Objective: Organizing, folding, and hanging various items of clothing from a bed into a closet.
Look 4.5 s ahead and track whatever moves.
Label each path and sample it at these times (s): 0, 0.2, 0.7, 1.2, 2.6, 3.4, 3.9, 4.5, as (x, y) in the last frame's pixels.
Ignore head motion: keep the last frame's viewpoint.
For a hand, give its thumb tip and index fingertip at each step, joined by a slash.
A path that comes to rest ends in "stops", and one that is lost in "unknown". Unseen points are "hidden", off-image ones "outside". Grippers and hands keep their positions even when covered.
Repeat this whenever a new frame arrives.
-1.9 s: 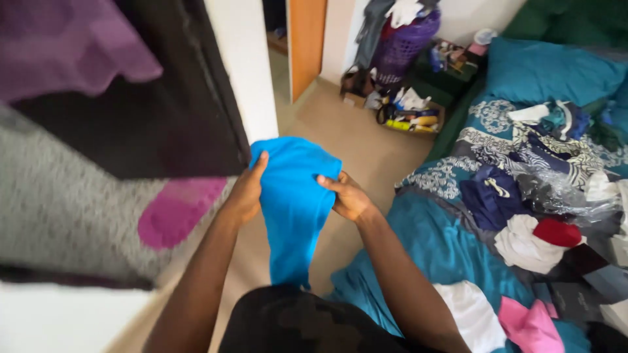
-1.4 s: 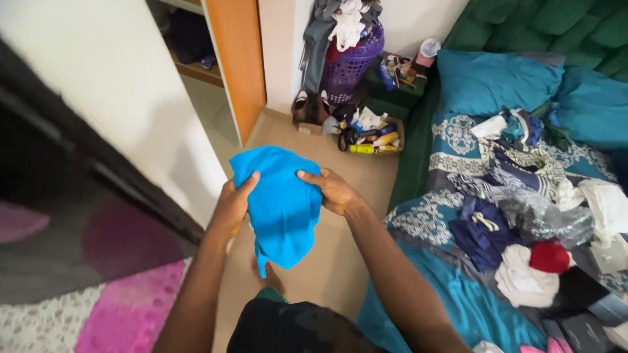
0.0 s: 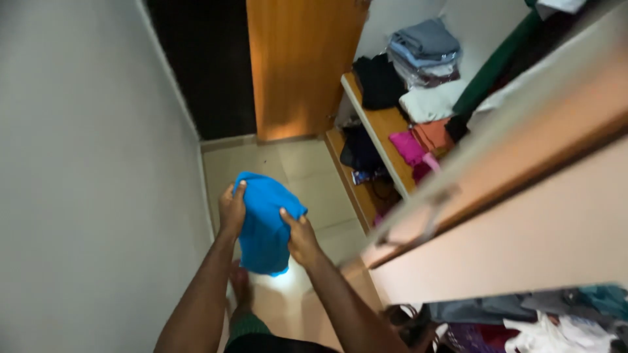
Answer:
bright blue garment: (265, 223) (261, 196) (303, 115) (377, 34) (461, 14) (394, 28) (373, 22) (378, 28)
left hand: (240, 181)/(244, 190) (249, 154)/(253, 163) (301, 84)/(305, 92) outside outside outside outside outside
right hand: (281, 208)/(279, 201) (279, 180)/(279, 176) (324, 103)/(323, 102) (401, 20)/(398, 27) (475, 6)/(486, 18) (424, 14)/(427, 17) (409, 17)/(411, 19) (406, 20)/(410, 20)

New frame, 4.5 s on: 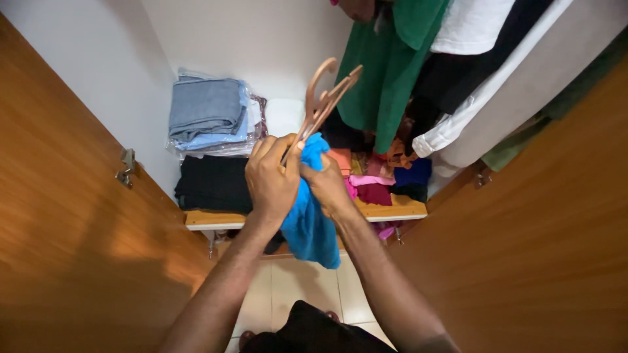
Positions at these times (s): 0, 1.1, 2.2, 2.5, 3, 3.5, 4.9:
bright blue garment: (311, 211) (302, 215) (281, 193) (260, 187) (267, 222) (298, 218) (347, 7)
peach plastic hanger: (314, 120) (315, 159) (306, 196) (310, 193) (305, 181) (300, 169) outside
left hand: (297, 144)/(296, 138) (291, 171)/(287, 165) (276, 154)/(267, 151) (224, 148)/(223, 149) (216, 211)/(204, 215) (295, 187)/(293, 183) outside
right hand: (297, 160)/(294, 154) (301, 185)/(295, 180) (305, 198)/(302, 205) (318, 193)/(314, 199) (312, 178)/(315, 185) (308, 197)/(311, 177) outside

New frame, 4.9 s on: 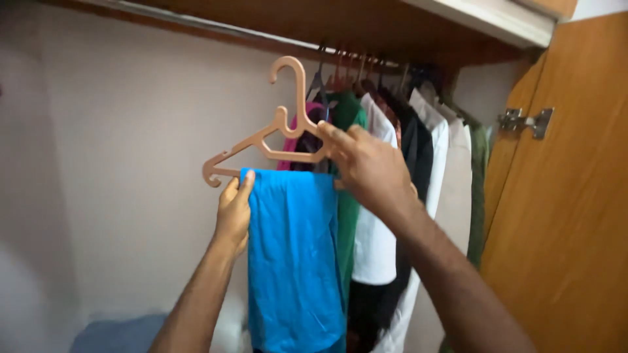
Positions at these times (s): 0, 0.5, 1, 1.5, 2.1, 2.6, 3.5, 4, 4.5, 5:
bright blue garment: (292, 257) (309, 181) (317, 182) (313, 184) (304, 185) (294, 226) hidden hidden hidden hidden
peach plastic hanger: (291, 147) (317, 78) (327, 87) (328, 97) (311, 98) hidden hidden hidden hidden hidden
left hand: (251, 174)/(262, 179) (284, 101)/(296, 104) (294, 107)/(308, 112) (301, 117)/(314, 122) (298, 134)/(310, 140) (354, 338)/(380, 329) outside outside outside outside
right hand: (331, 160)/(323, 123) (344, 72)/(351, 73) (340, 82)/(345, 80) (338, 96)/(343, 95) (321, 107)/(335, 100) outside unknown

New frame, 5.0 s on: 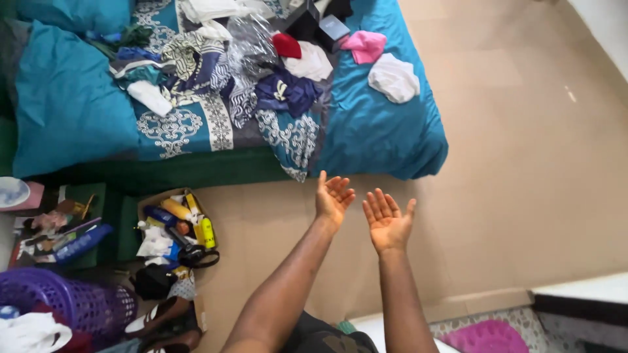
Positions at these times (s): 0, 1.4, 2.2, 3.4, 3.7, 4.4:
light pink shirt: (364, 45) (364, 45) (364, 45) (404, 99) (421, 149) (309, 298)
left hand: (322, 172)/(339, 178) (395, 28)/(404, 35) (375, 47)/(378, 52) (427, 103)/(405, 101) (471, 148)/(427, 146) outside
right hand: (417, 200)/(388, 195) (466, 10)/(436, 22) (375, 40)/(375, 51) (399, 36)/(396, 45) (426, 69)/(406, 83) (249, 259)/(255, 269)

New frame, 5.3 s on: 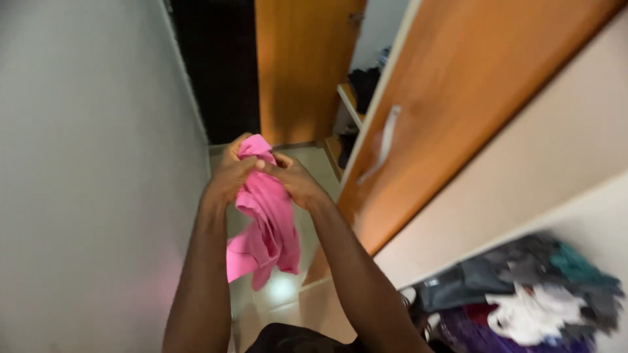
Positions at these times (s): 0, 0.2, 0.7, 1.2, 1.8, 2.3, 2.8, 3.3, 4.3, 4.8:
light pink shirt: (263, 216) (241, 178) (268, 109) (343, 71) (366, 51) (387, 23) (384, 18) (378, 25) (378, 30) (392, 24)
left hand: (262, 157)/(261, 147) (246, 124)/(251, 116) (270, 90)/(275, 84) (354, 40)/(350, 37) (361, 26)/(362, 23) outside outside outside outside outside
right hand: (261, 164)/(256, 160) (261, 136)/(265, 129) (292, 70)/(289, 70) (363, 38)/(377, 21) (400, 26)/(400, 21) (425, 6)/(425, 8) outside outside (416, 1)/outside outside

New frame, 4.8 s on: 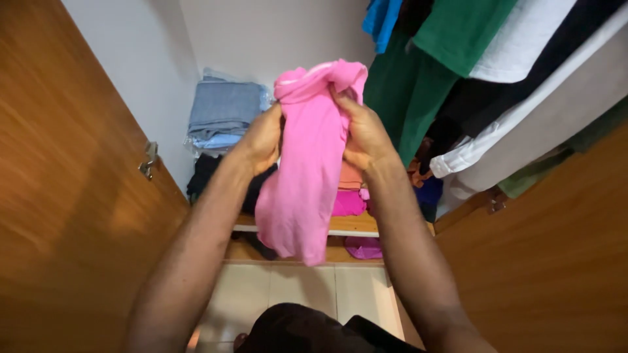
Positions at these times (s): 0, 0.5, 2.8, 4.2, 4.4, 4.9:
bright blue garment: (382, 22) (382, 22) outside (316, 177) (320, 182) (325, 176)
peach plastic hanger: hidden hidden outside (322, 176) (329, 175) (319, 182)
light pink shirt: (309, 162) (330, 143) hidden (330, 251) (331, 244) (318, 238)
left hand: (291, 99)/(314, 101) (328, 68)/(344, 62) unknown
right hand: (336, 90)/(321, 80) (362, 104)/(350, 91) outside (340, 226)/(342, 222) (342, 221)/(343, 217) (333, 236)/(325, 230)

